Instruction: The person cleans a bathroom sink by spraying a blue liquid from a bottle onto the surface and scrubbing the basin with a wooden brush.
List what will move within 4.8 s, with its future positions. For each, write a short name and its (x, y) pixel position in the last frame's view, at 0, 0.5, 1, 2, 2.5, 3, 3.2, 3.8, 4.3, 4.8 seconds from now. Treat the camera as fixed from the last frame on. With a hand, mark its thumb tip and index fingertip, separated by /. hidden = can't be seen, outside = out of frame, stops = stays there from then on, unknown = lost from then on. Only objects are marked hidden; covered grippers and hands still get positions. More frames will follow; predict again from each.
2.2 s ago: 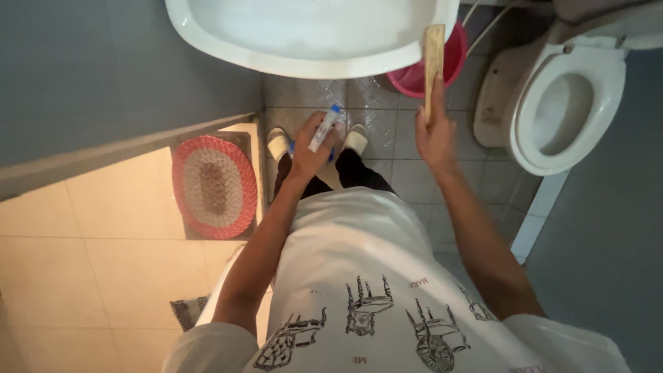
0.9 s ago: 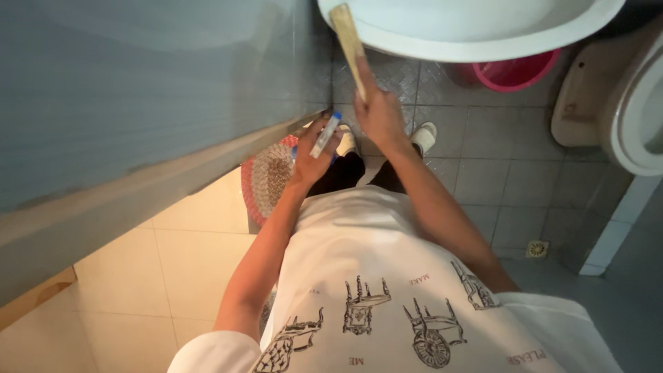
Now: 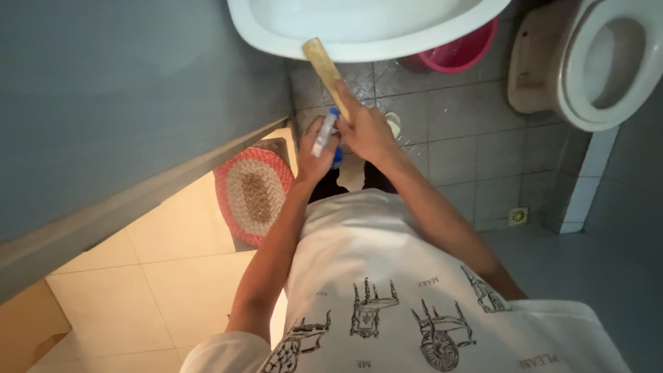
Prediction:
wooden scrub brush: (329, 78) (441, 50) (390, 82) (402, 80) (407, 74) (446, 41) (378, 101) (414, 53) (356, 98) (409, 46)
left hand: (336, 136)/(336, 126) (336, 134)/(338, 125) (349, 126)/(347, 123) (347, 129)/(345, 126) (348, 130)/(345, 128) (350, 128)/(345, 126) (343, 130)/(341, 127) stops
right hand: (340, 122)/(342, 79) (441, 94)/(453, 44) (417, 115)/(422, 64) (419, 112)/(415, 74) (417, 109)/(412, 79) (434, 90)/(438, 53) (402, 134)/(395, 106) (413, 94)/(425, 54) (380, 129)/(370, 92) (403, 88)/(402, 49)

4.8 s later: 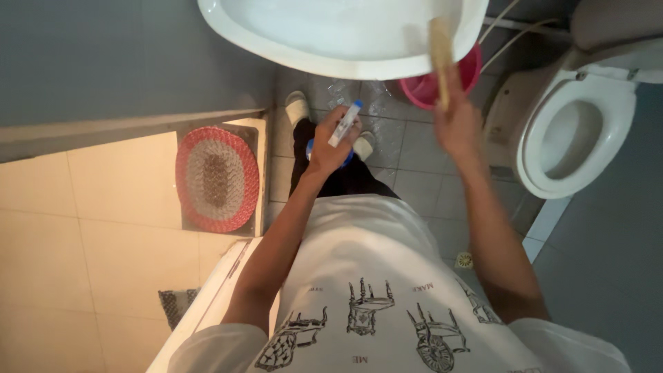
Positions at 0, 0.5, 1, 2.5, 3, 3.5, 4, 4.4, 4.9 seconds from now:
wooden scrub brush: (442, 63) (416, 86) (385, 100) (385, 33) (384, 62) (388, 83) (410, 106) (439, 84) (406, 91)
right hand: (425, 102)/(435, 65) (414, 122)/(422, 88) (394, 132)/(400, 96) (373, 83)/(386, 36) (384, 106)/(392, 66) (391, 125)/(401, 89) (415, 140)/(431, 109) (444, 120)/(456, 85) (423, 132)/(421, 93)

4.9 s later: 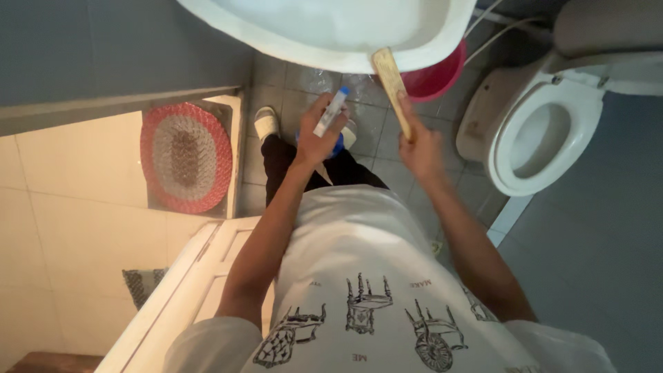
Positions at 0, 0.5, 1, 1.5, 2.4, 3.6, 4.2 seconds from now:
wooden scrub brush: (395, 92) (449, 58) (428, 71) (413, 83) (439, 10) (438, 7) (425, 17)
blue spray bottle: (325, 128) (326, 135) (329, 124) (315, 87) (322, 84) (315, 71) (314, 68)
left hand: (345, 115)/(343, 109) (345, 117)/(343, 111) (360, 98)/(361, 91) (368, 80)/(364, 65) (388, 86)/(365, 64) (385, 42)/(352, 33) (381, 31)/(352, 28)
right hand: (409, 135)/(409, 96) (450, 103)/(457, 54) (449, 115)/(428, 79) (444, 115)/(419, 76) (461, 80)/(442, 22) (469, 46)/outside (459, 64)/outside

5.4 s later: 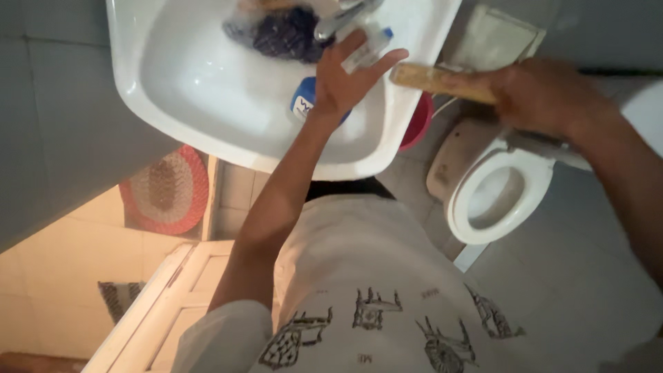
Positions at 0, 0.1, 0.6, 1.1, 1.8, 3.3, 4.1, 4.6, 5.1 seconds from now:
wooden scrub brush: (443, 83) (466, 29) (435, 65) (428, 40) (464, 50) (398, 129) (397, 123) (394, 89) outside
blue spray bottle: (328, 83) (329, 87) (331, 84) (324, 86) (326, 84) (322, 70) (330, 74) (335, 69) (323, 72)
left hand: (400, 59)/(366, 35) (399, 68)/(377, 49) (398, 59)/(374, 45) (390, 68)/(364, 59) (390, 79)/(370, 66) (374, 38)/(362, 24) (370, 55)/(354, 53) (387, 45)/(376, 34) (369, 32)/(348, 15)
right hand: (511, 101)/(469, 76) (511, 84)/(483, 55) (475, 106)/(435, 55) (427, 78)/(442, 36) (472, 80)/(482, 46) (389, 161)/(406, 134) (387, 154)/(405, 125) (374, 137)/(405, 94) (350, 59)/(361, 17)

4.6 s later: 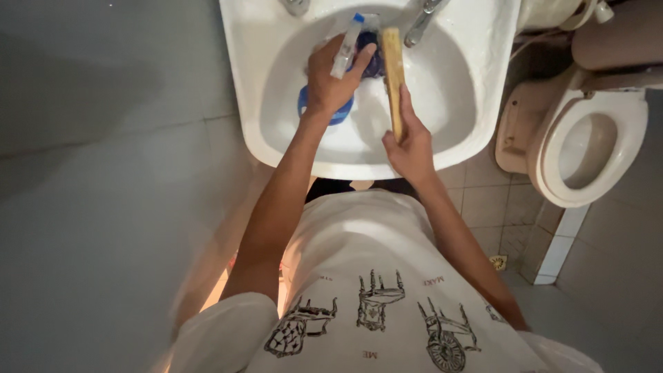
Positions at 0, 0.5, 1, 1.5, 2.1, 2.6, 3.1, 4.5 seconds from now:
wooden scrub brush: (395, 83) (340, 13) (394, 16) (396, 14) (368, 25) (364, 27) (375, 25) (329, 22)
blue spray bottle: (331, 83) (321, 89) (320, 83) (327, 85) (327, 89) (319, 92) (316, 88) (323, 101)
left hand: (372, 47)/(360, 41) (351, 41)/(330, 33) (365, 45)/(344, 41) (375, 43)/(353, 17) (375, 50)/(356, 23) (361, 53)/(327, 37) (345, 45)/(325, 51) (316, 33)/(312, 56)
right hand: (388, 134)/(406, 85) (351, 68)/(346, 30) (397, 58)/(413, 16) (392, 67)/(404, 25) (376, 72)/(377, 48) (383, 63)/(392, 30) (383, 64)/(396, 21) (360, 69)/(335, 30)

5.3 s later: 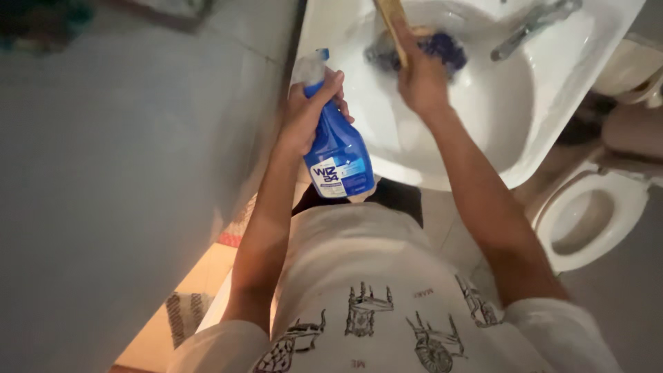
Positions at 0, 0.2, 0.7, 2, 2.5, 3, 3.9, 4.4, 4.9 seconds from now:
wooden scrub brush: (395, 23) (381, 32) (341, 59) (349, 57) (330, 98) (372, 24) (466, 134) (448, 141) (447, 139)
blue spray bottle: (333, 145) (334, 146) (345, 147) (328, 158) (331, 160) (331, 161) (332, 163) (310, 166) (303, 172)
left hand: (339, 78)/(337, 88) (340, 86)/(335, 88) (351, 100)/(343, 94) (334, 110)/(323, 108) (329, 116)/(332, 122) (332, 115)/(324, 113) (343, 139)/(339, 134) (325, 145)/(323, 143) (327, 155)/(324, 151)
right hand: (408, 79)/(399, 37) (395, 94)/(376, 54) (389, 92)/(359, 63) (389, 87)/(356, 63) (382, 95)/(344, 75) (394, 59)/(376, 16) (478, 170)/(473, 125) (432, 179)/(445, 153) (435, 179)/(454, 144)

